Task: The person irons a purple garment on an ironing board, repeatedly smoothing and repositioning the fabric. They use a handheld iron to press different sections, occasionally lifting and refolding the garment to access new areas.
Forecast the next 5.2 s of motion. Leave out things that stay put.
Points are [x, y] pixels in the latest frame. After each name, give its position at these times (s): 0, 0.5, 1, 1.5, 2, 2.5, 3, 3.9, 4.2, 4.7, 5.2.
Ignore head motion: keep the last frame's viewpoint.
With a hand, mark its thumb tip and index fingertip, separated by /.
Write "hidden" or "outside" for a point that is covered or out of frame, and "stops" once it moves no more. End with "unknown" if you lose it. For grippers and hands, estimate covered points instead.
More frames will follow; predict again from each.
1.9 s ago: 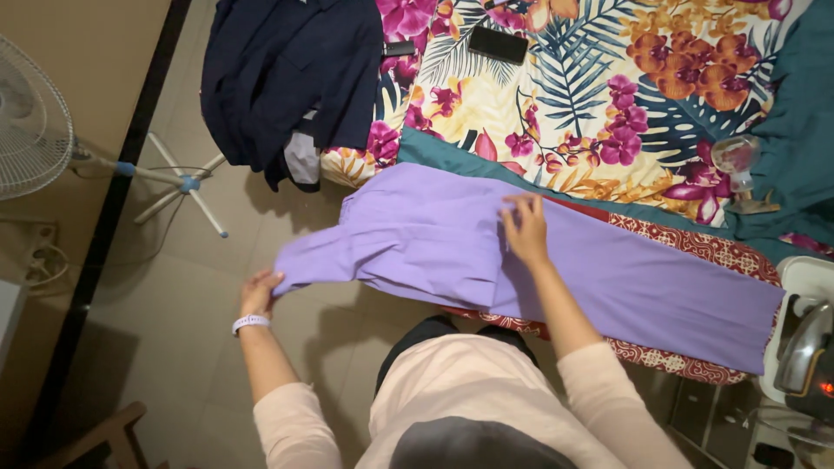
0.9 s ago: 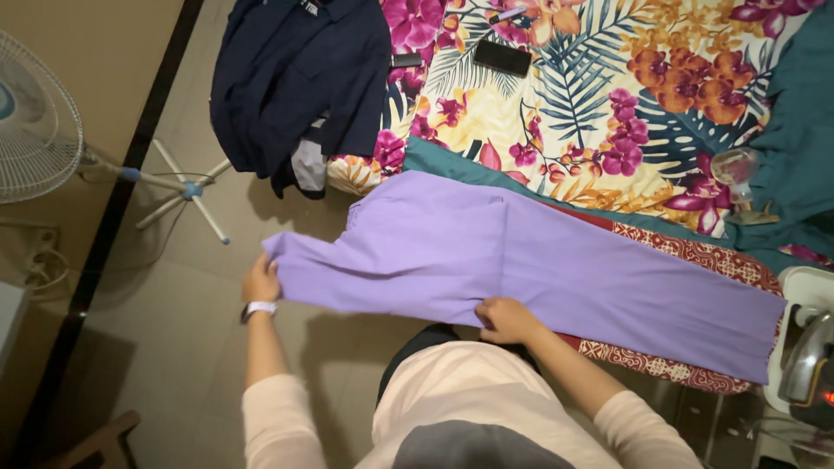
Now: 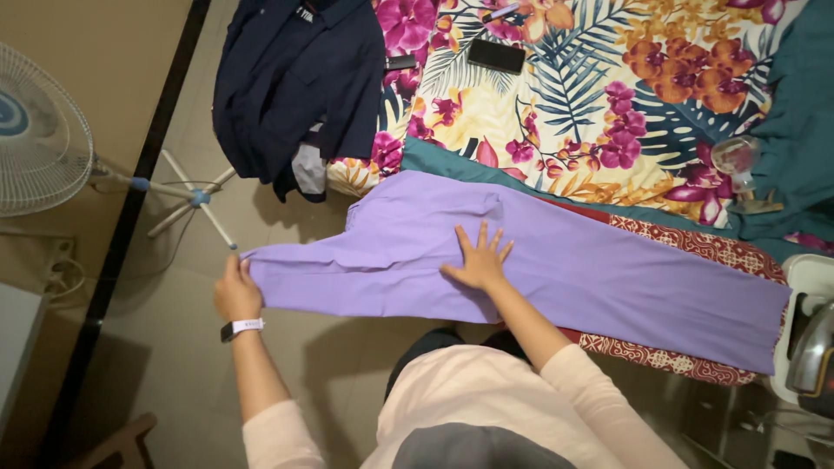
purple trousers: [515, 261] [536, 269] [548, 280] [564, 289] [585, 287] [580, 287] [589, 292] [563, 281] [568, 283] [578, 287] [565, 286]
left hand: [245, 262]/[245, 264] [646, 316]/[647, 309] [553, 267]/[551, 270] [578, 235]/[575, 234] [611, 250]/[608, 248] [620, 250]/[614, 246] [692, 278]/[657, 273] [714, 309]/[715, 304] [738, 312]/[737, 299] [671, 284]/[670, 278] [720, 310]/[702, 303]
right hand: [440, 268]/[459, 230] [626, 284]/[626, 275] [748, 341]/[764, 335] [750, 364]/[763, 363] [769, 347]/[765, 358] [800, 350]/[752, 355] [773, 401]/[767, 359] [752, 389]/[755, 385] [755, 381]/[767, 373] [798, 331]/[792, 334] [764, 378]/[765, 385]

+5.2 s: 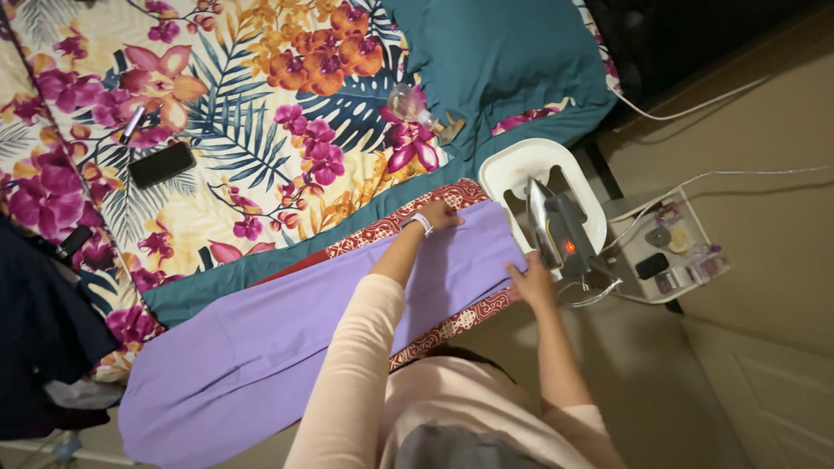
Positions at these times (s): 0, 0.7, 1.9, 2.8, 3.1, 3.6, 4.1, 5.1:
left hand: [463, 222]/[454, 223] [491, 218]/[497, 211] [480, 229]/[462, 227] [473, 206]/[482, 188] [403, 252]/[390, 230] [354, 268]/[353, 258] [357, 263]/[352, 259] [257, 425]/[250, 454]
right hand: [508, 265]/[519, 263] [518, 272]/[532, 252] [501, 259]/[517, 238] [512, 277]/[522, 265] [503, 257]/[510, 232] [501, 218]/[504, 215] [516, 277]/[521, 274] [529, 265]/[534, 261]

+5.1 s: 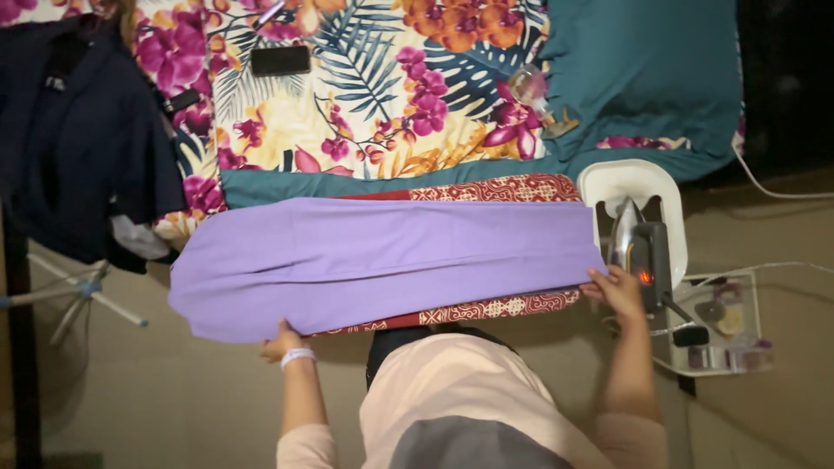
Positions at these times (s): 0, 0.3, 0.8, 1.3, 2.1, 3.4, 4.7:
left hand: [283, 314]/[268, 338] [259, 330]/[257, 337] [234, 313]/[247, 313] [175, 357]/[191, 339] [175, 344]/[176, 353] [431, 215]/[428, 196] [536, 202]/[532, 198]
right hand: [593, 268]/[597, 268] [604, 262]/[615, 264] [562, 270]/[597, 259] [580, 258]/[608, 251] [591, 255]/[608, 252] [594, 276]/[605, 271] [575, 275]/[591, 254]

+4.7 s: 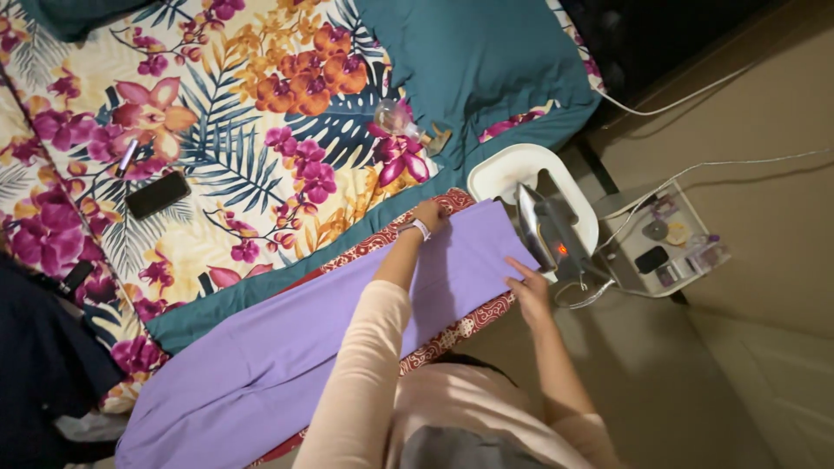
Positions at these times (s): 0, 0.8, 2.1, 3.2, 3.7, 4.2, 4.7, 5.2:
purple trousers: [332, 332] [325, 335] [330, 338] [322, 345] stops
gray clothes iron: [550, 232] [550, 232] [546, 225] [490, 231] [478, 227] [461, 256] [464, 265] [458, 269]
left hand: [451, 220]/[447, 217] [440, 220]/[450, 206] [461, 217]/[451, 204] [363, 262]/[355, 262] [360, 264]/[352, 265] [360, 267]/[352, 265] [348, 276]/[335, 272] [296, 302]/[278, 295]
right hand: [504, 281]/[508, 256] [498, 277]/[491, 272] [530, 254]/[548, 233] [482, 222]/[503, 232] [469, 216]/[489, 225] [455, 251]/[476, 258] [457, 262]/[483, 268] [454, 289]/[477, 264]

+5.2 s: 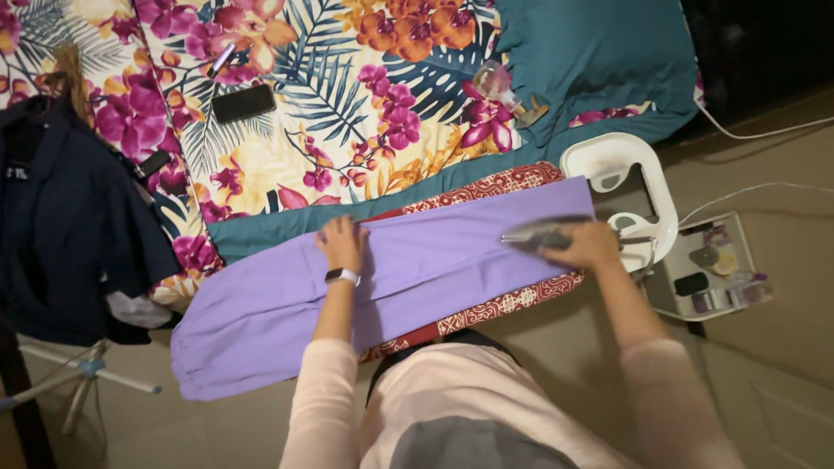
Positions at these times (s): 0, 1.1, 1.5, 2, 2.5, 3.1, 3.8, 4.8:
gray clothes iron: [547, 237] [523, 263] [511, 231] [489, 237] [528, 222] [482, 236] [471, 217] [569, 235]
left hand: [370, 230]/[354, 219] [284, 301]/[284, 294] [360, 239]/[351, 232] [352, 233]/[346, 232] [358, 231]/[350, 233] [358, 230]/[349, 232] [353, 231]/[345, 232] [462, 207]/[458, 195]
right hand: [543, 254]/[565, 239] [520, 288]/[533, 263] [507, 251]/[524, 229] [482, 258]/[498, 237] [524, 242]/[540, 221] [477, 259]/[485, 234] [457, 229]/[479, 215] [566, 230]/[586, 241]

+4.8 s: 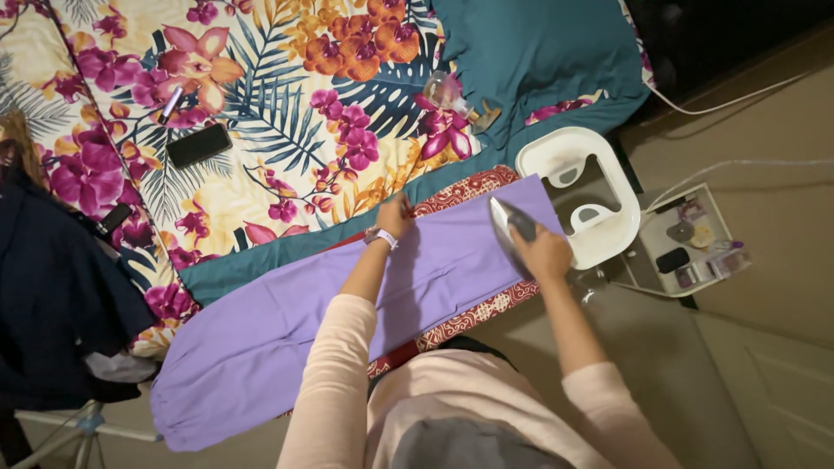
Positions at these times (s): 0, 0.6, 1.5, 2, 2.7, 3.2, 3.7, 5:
purple trousers: [354, 306] [353, 305] [352, 303] [368, 295] [357, 300] [360, 303] [357, 307] [335, 317]
gray clothes iron: [516, 234] [440, 227] [466, 279] [460, 285] [494, 260] [470, 279] [467, 286] [385, 261]
left hand: [414, 219]/[408, 209] [351, 247]/[337, 237] [224, 435]/[228, 441] [221, 429]/[228, 430] [229, 431]/[236, 439] [254, 408]/[259, 415] [252, 418]/[262, 423] [284, 388]/[297, 396]
right hand: [512, 230]/[535, 237] [429, 228]/[454, 223] [469, 303]/[479, 272] [458, 307]/[475, 276] [494, 283]/[505, 256] [470, 304]/[484, 273] [465, 308]/[482, 280] [376, 276]/[402, 250]

